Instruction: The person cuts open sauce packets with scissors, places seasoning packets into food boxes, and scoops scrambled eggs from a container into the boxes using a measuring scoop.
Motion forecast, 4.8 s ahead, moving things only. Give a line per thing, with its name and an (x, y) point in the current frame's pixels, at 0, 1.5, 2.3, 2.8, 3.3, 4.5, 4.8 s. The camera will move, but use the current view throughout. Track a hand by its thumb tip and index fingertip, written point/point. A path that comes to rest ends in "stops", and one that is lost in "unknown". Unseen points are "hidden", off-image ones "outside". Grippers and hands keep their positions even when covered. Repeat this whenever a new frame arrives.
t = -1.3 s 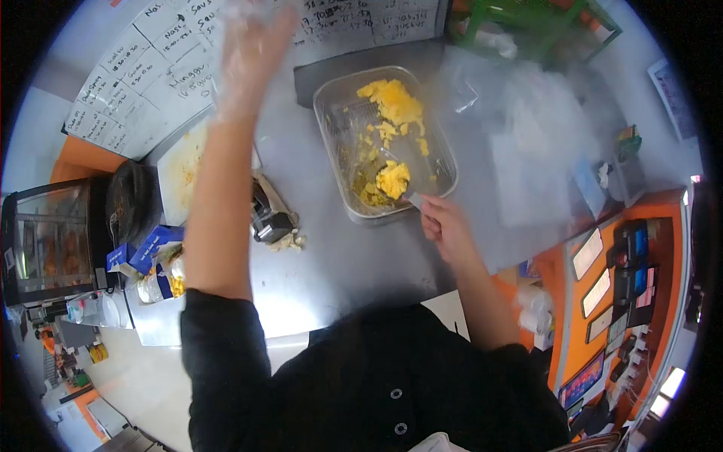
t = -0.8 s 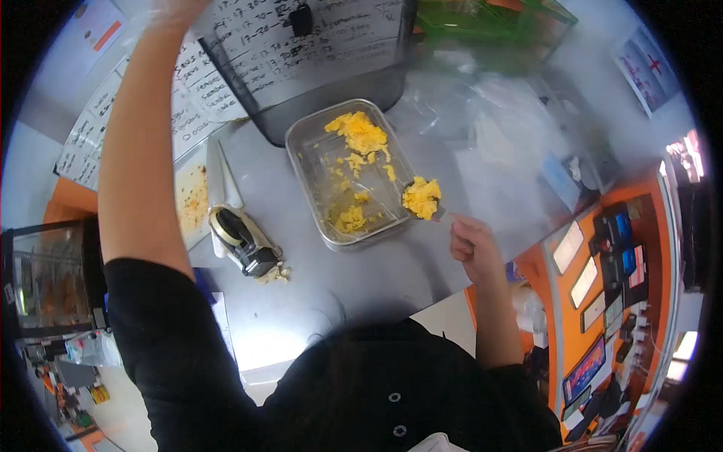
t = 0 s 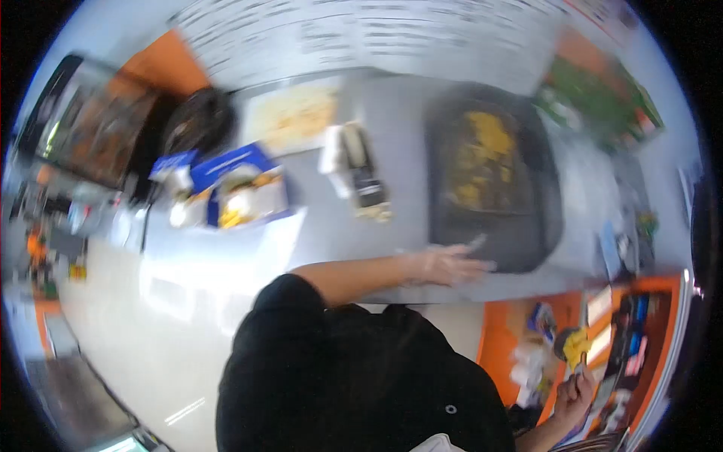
gray measuring scoop: (574, 348) (183, 218) (174, 214) (174, 213) (179, 218) (185, 217) (192, 241)
left hand: (454, 279)/(480, 275) (165, 239)/(171, 224) (166, 225)/(155, 208) (164, 225)/(160, 209) (163, 220)/(166, 210) (155, 223)/(153, 214) (150, 239)/(156, 229)
right hand: (582, 374)/(581, 358) (180, 235)/(187, 229) (172, 238)/(169, 226) (170, 234)/(173, 226) (176, 241)/(179, 233) (181, 243)/(185, 235) (192, 269)/(191, 269)

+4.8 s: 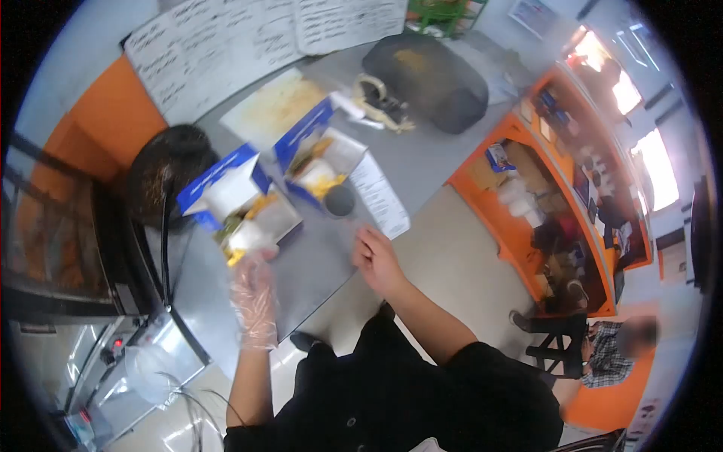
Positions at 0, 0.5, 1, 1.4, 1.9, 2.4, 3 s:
gray measuring scoop: (340, 203) (526, 196) (524, 136) (487, 81) (507, 67) (445, 82) hidden
black mesh food cover: (427, 79) (427, 79) (427, 79) (427, 79) (448, 57) (447, 28) (443, 74)
left hand: (272, 261)/(266, 247) (448, 144)/(457, 147) (451, 120)/(454, 122) (449, 116)/(449, 119) (462, 73)/(464, 75) (454, 35)/(458, 35) (457, 120)/(448, 125)
right hand: (363, 230)/(359, 235) (536, 218)/(526, 212) (530, 152)/(524, 151) (492, 90)/(486, 91) (514, 78)/(511, 78) (458, 89)/(450, 83) (486, 105)/(474, 108)

